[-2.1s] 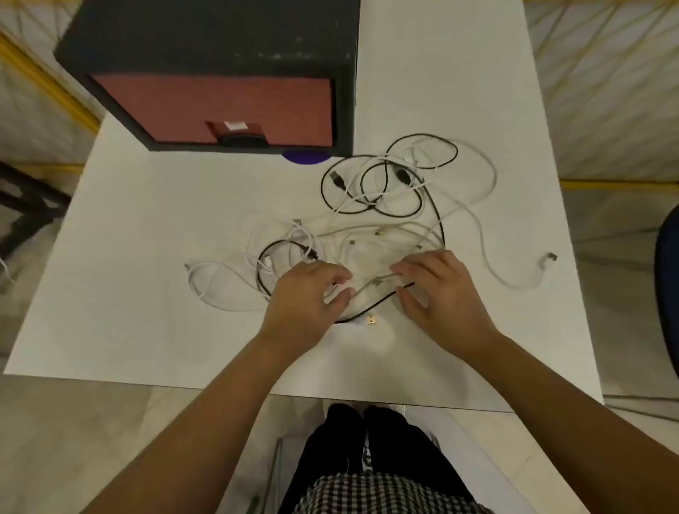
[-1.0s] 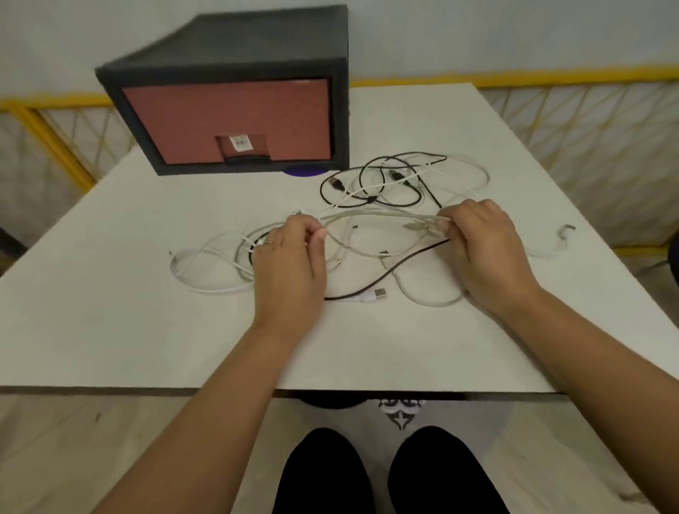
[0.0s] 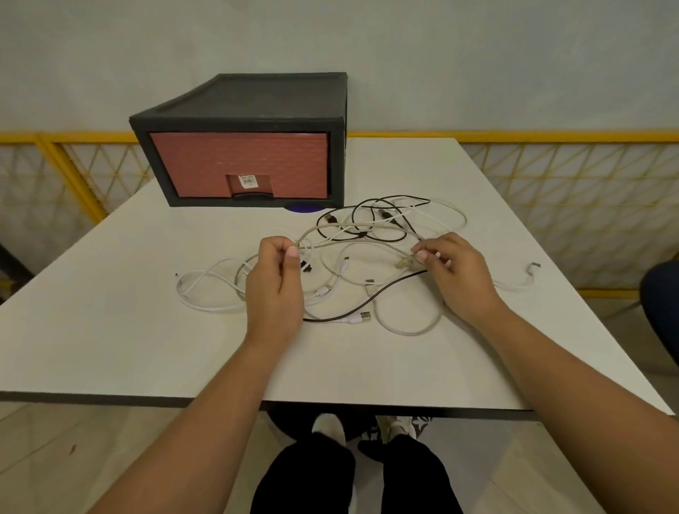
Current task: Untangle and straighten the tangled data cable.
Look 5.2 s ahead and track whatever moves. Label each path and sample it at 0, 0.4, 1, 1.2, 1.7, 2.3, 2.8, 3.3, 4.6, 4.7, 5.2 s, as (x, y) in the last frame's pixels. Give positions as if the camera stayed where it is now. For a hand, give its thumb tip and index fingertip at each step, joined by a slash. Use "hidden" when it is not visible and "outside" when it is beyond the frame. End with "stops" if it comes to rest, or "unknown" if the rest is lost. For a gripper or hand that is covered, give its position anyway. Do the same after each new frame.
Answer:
grey-white USB cable: (355, 225) (370, 220) (344, 244) (293, 253) (269, 219) (340, 135) (275, 239) (243, 242) (363, 258) (365, 259) (277, 205)
long black USB cable: (414, 273) (414, 273) (414, 273) (414, 273) (414, 273) (414, 273) (414, 273) (414, 273) (361, 268) (364, 266) (355, 267)
bright white USB cable: (228, 281) (290, 285) (290, 284) (288, 278) (286, 281) (285, 274) (276, 281) (276, 297) (295, 279) (298, 278) (290, 277)
left hand: (293, 247)/(297, 255) (282, 254)/(281, 250) (247, 268)/(246, 261) (251, 265)/(250, 260) (240, 259)/(241, 260) (233, 262)/(232, 260) (232, 257)/(231, 253) (247, 268)/(247, 269) (264, 235)/(266, 236) (271, 233)/(273, 235) (263, 227)/(263, 229)
right hand: (423, 252)/(412, 248) (475, 233)/(464, 234) (446, 246)/(446, 218) (330, 260)/(319, 241) (267, 208)/(264, 226) (373, 104)/(357, 121) (300, 228)/(270, 211) (240, 229)/(239, 228) (289, 159)/(281, 175) (301, 155)/(289, 172) (280, 205)/(264, 173)

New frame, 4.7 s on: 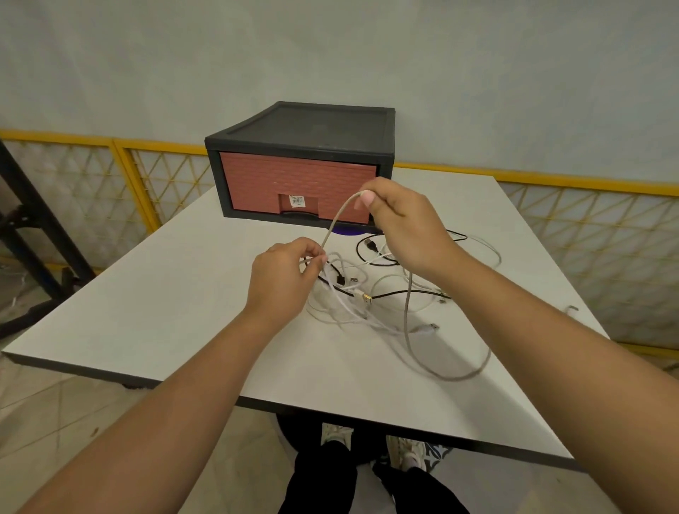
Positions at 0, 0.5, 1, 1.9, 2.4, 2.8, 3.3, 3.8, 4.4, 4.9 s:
grey-white USB cable: (408, 288) (332, 230) (430, 320) (358, 224) (338, 223) (415, 333) (421, 310) (428, 301) (346, 310) (447, 306)
long black USB cable: (398, 293) (389, 292) (388, 297) (351, 306) (348, 314) (369, 314) (387, 305) (428, 307) stops
bright white USB cable: (339, 297) (333, 294) (327, 298) (322, 303) (316, 303) (315, 307) (322, 290) (318, 295) (356, 311) (356, 311)
left hand: (321, 254)/(322, 255) (316, 248)/(315, 249) (315, 264)/(312, 266) (305, 274)/(308, 282) (289, 265)/(289, 271) (297, 261)/(296, 264) (305, 259)/(302, 266) (298, 286)/(295, 286) (322, 240)/(333, 240) (289, 215)/(283, 228)
right hand: (365, 190)/(351, 204) (338, 231)/(326, 201) (314, 240)/(301, 239) (356, 289)/(358, 281) (358, 293)/(341, 281) (316, 244)/(297, 245) (351, 227)/(330, 228) (374, 204)/(364, 208) (350, 312)/(348, 312) (433, 276)/(428, 284)

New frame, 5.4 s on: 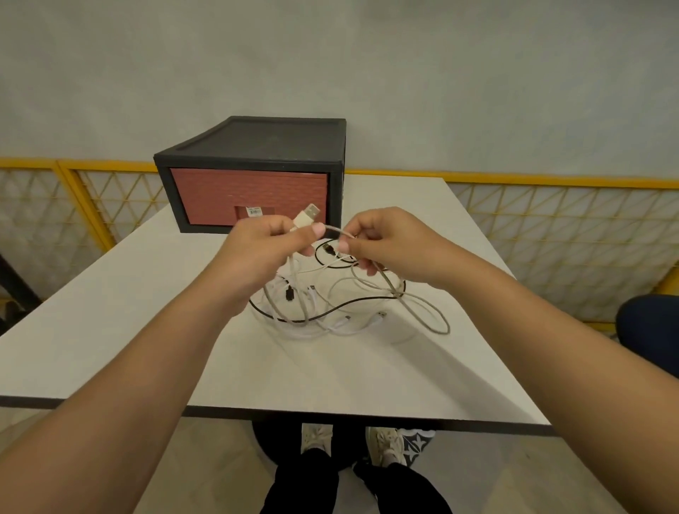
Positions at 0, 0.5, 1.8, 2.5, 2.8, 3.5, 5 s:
grey-white USB cable: (366, 254) (360, 266) (392, 269) (367, 326) (391, 322) (388, 327) (381, 328)
long white data cable: hidden hidden hidden hidden hidden (379, 284) (365, 234)
left hand: (321, 222)/(309, 247) (222, 174)/(214, 204) (211, 188)/(217, 227) (207, 186)/(210, 225) (159, 181)/(165, 223) (216, 250)/(233, 280) (264, 297)/(248, 304)
right hand: (336, 243)/(341, 252) (430, 280)/(421, 286) (419, 218)/(436, 239) (355, 287)/(313, 253) (339, 289)/(337, 303) (382, 271)/(386, 291) (381, 234)/(358, 234)

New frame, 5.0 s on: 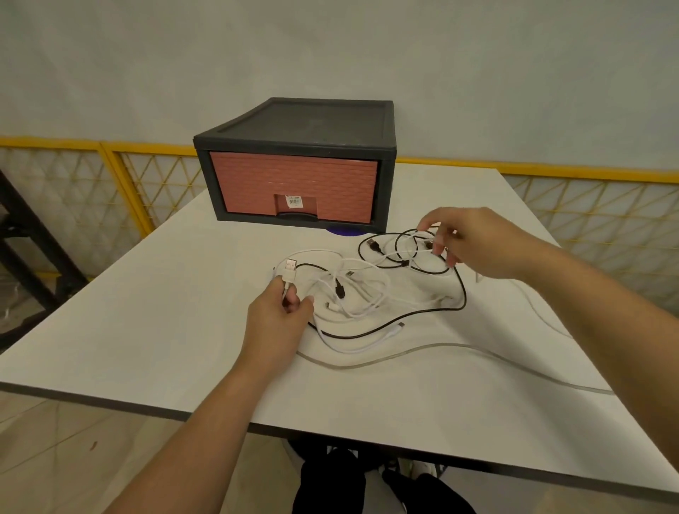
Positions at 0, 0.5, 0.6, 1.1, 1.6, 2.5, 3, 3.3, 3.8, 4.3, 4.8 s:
grey-white USB cable: (440, 344) (451, 345) (453, 345) (457, 345) (445, 355) (477, 352) (468, 352) (469, 352) (474, 352) (473, 350) (479, 350)
long white data cable: (424, 233) (479, 286) (486, 289) (512, 261) (491, 277) (490, 309) (492, 316) (492, 310) (504, 283) (513, 240) (537, 217)
long black USB cable: (430, 309) (430, 309) (430, 309) (430, 309) (430, 309) (430, 309) (430, 309) (452, 292) (458, 276) (467, 301) (483, 278)
left hand: (307, 299)/(290, 306) (311, 296)/(295, 307) (310, 297)/(295, 307) (311, 297)/(295, 307) (359, 287)/(353, 277) (359, 303)/(351, 316) (355, 304)/(344, 318) (355, 303)/(343, 318) (354, 303)/(344, 317) (333, 291)/(319, 311) (335, 287)/(326, 309)
right hand: (444, 234)/(416, 232) (508, 275)/(477, 264) (493, 294)/(470, 286) (438, 253)/(425, 254) (399, 295)/(384, 292) (491, 280)/(465, 259) (449, 266)/(443, 252) (463, 262)/(440, 248) (463, 234)/(452, 229) (496, 185)/(485, 193) (513, 141)/(499, 143)

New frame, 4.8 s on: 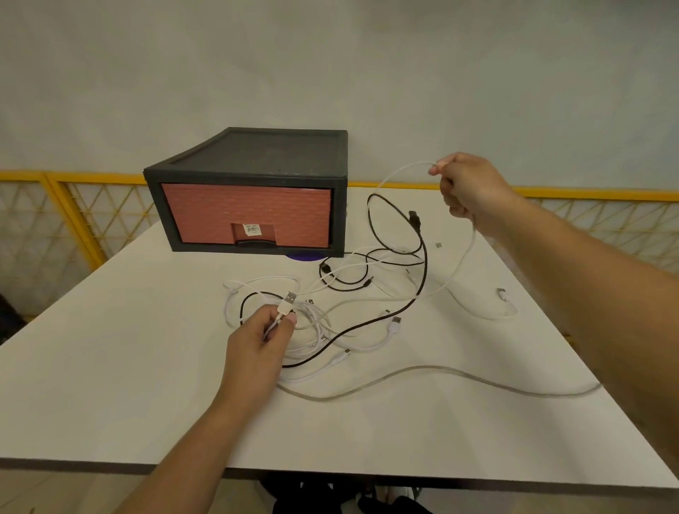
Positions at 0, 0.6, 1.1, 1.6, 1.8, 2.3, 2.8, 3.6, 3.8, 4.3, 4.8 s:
grey-white USB cable: (430, 367) (453, 328) (427, 371) (321, 323) (319, 309) (411, 330) (361, 352) (397, 366) (398, 370) (390, 364) (384, 362)
long white data cable: (471, 238) (474, 322) (426, 467) (328, 296) (314, 300) (488, 319) (335, 336) (412, 363) (418, 359) (417, 363) (406, 358)
long black USB cable: (408, 304) (390, 353) stops
left hand: (291, 315)/(282, 338) (332, 219)/(347, 242) (352, 282)/(359, 279) (317, 262)/(353, 267) (300, 250)/(321, 276) (206, 211)/(215, 254) (224, 221)/(218, 269) (298, 256)/(294, 268) (304, 260)/(306, 275) (267, 253)/(268, 274) (258, 258)/(262, 272)
right hand: (446, 171)/(433, 173) (397, 220)/(393, 226) (408, 202)/(380, 209) (328, 318)/(344, 347) (324, 315)/(342, 345) (445, 282)/(442, 298) (345, 313)/(325, 321) (314, 261)/(319, 257) (315, 260)/(315, 255) (348, 272)/(335, 282) (357, 260)/(344, 266)

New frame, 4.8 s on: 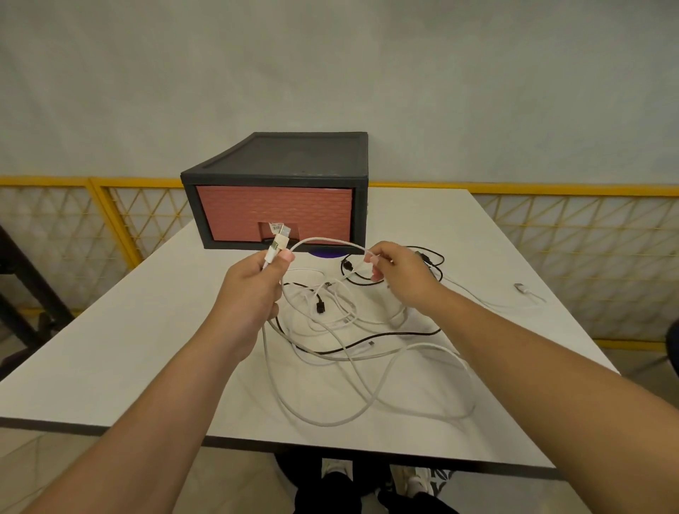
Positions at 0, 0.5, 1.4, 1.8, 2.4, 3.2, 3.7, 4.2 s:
grey-white USB cable: (403, 350) (453, 337) (454, 338) (326, 294) (443, 333) (470, 263) (489, 251) (452, 316)
long white data cable: (424, 346) (444, 429) (411, 447) (405, 425) (338, 414) (451, 270) (475, 258) (416, 330)
left hand: (286, 251)/(290, 265) (297, 229)/(301, 240) (289, 217)/(319, 216) (288, 221)/(311, 227) (276, 221)/(305, 225) (232, 180)/(249, 212) (217, 167)/(236, 197) (232, 213)/(238, 236)
right hand: (377, 256)/(366, 262) (526, 262)/(489, 266) (512, 286)/(482, 281) (339, 307)/(348, 316) (325, 312)/(312, 316) (492, 280)/(480, 287) (556, 257)/(542, 274) (500, 304)/(499, 309)

